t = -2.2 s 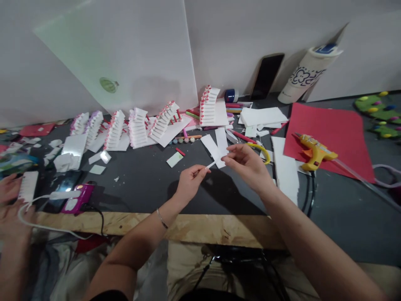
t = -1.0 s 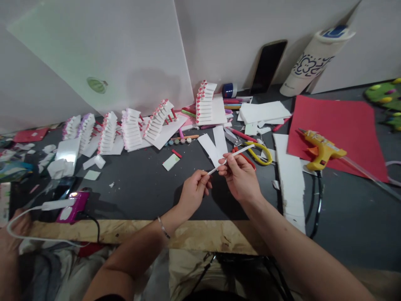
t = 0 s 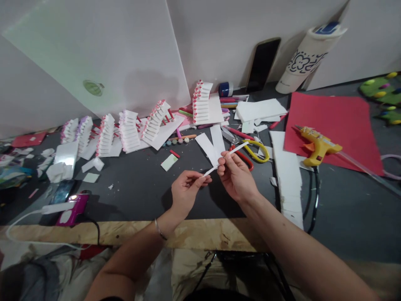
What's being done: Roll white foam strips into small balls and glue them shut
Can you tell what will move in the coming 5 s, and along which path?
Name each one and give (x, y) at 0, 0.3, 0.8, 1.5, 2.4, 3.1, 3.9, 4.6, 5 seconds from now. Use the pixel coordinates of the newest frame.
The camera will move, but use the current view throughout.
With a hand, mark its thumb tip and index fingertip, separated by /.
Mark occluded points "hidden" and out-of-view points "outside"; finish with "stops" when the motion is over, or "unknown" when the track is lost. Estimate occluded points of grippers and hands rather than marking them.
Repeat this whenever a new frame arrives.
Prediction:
left hand: (205, 177)/(202, 178) (215, 190)/(215, 190) (221, 194)/(223, 194) (221, 195)/(224, 194) (222, 193)/(222, 193) (222, 191)/(220, 194) (202, 172)/(202, 177) (202, 177)/(201, 180) (200, 175)/(199, 179)
right hand: (226, 154)/(223, 156) (224, 154)/(222, 157) (221, 157)/(221, 160) (223, 156)/(223, 160) (224, 157)/(224, 160) (224, 159)/(223, 162) (222, 155)/(221, 158) (209, 177)/(209, 164) (221, 156)/(220, 152)

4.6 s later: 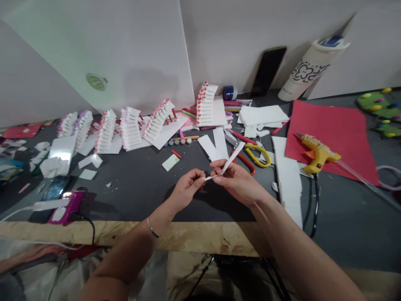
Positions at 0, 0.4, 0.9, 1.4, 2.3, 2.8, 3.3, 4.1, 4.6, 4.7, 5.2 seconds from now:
thin white foam strip: (226, 166) (224, 164) (206, 179) (207, 181) (212, 180) (210, 183) stops
left hand: (206, 178)/(203, 181) (204, 176)/(202, 180) (204, 178)/(203, 183) (206, 180)/(203, 184) (208, 181)/(205, 182) (209, 185)/(205, 184) stops
right hand: (214, 178)/(214, 166) (226, 158)/(224, 154) (207, 182)/(207, 184) (210, 181)/(210, 185) (209, 181)/(210, 182) (206, 185)/(210, 186) (209, 184)/(210, 185) stops

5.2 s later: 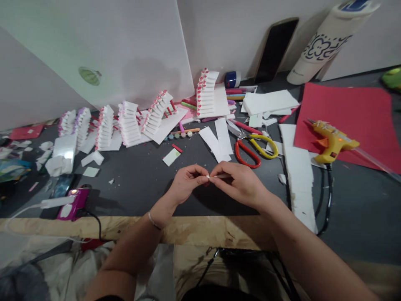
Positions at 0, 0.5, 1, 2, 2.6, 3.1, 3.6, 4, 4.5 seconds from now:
left hand: (211, 180)/(207, 178) (211, 181)/(209, 179) (210, 179)/(210, 181) (209, 174)/(205, 174) (209, 177)/(211, 176) (214, 182)/(210, 178) (212, 181)/(213, 172) (211, 179)/(211, 175) (212, 181)/(210, 179)

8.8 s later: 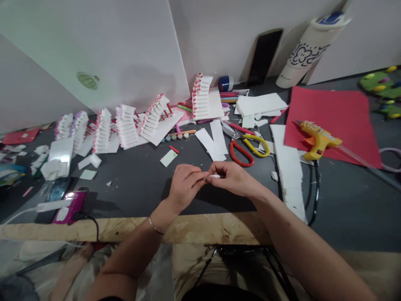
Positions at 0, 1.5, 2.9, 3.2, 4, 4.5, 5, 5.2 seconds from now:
thin white foam strip: (211, 176) (204, 176) (209, 174) (204, 178) (203, 173) (201, 174) (202, 172) (210, 173)
left hand: (207, 181)/(208, 174) (206, 179)/(204, 175) (205, 178)/(206, 174) (206, 181)/(206, 178) (204, 179)/(202, 172) (201, 176)/(204, 170) (204, 176)/(204, 167) (203, 177)/(207, 170)
right hand: (207, 180)/(211, 181) (206, 177)/(208, 182) (206, 176)/(207, 180) (205, 179)/(205, 183) (204, 175)/(204, 177) (204, 174)/(205, 180) (203, 172)/(203, 176) (201, 176)/(206, 178)

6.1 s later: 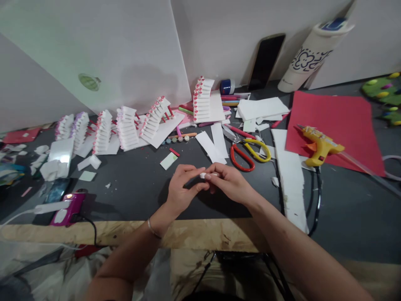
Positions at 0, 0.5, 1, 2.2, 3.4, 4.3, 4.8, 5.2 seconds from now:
thin white foam strip: (203, 176) (207, 178) (204, 177) (202, 179) (202, 171) (202, 172) (196, 165) (186, 159)
left hand: (207, 186)/(206, 171) (204, 184)/(207, 178) (204, 182)/(205, 175) (200, 181)/(203, 176) (204, 175)/(205, 174) (204, 175)/(203, 173) (196, 168)/(196, 167) (187, 162)/(187, 163)
right hand: (203, 177)/(206, 180) (203, 181)/(208, 183) (203, 179)/(207, 182) (204, 179)/(203, 179) (206, 175)/(203, 177) (206, 174)/(206, 176) (218, 164)/(215, 163) (217, 172)/(217, 174)

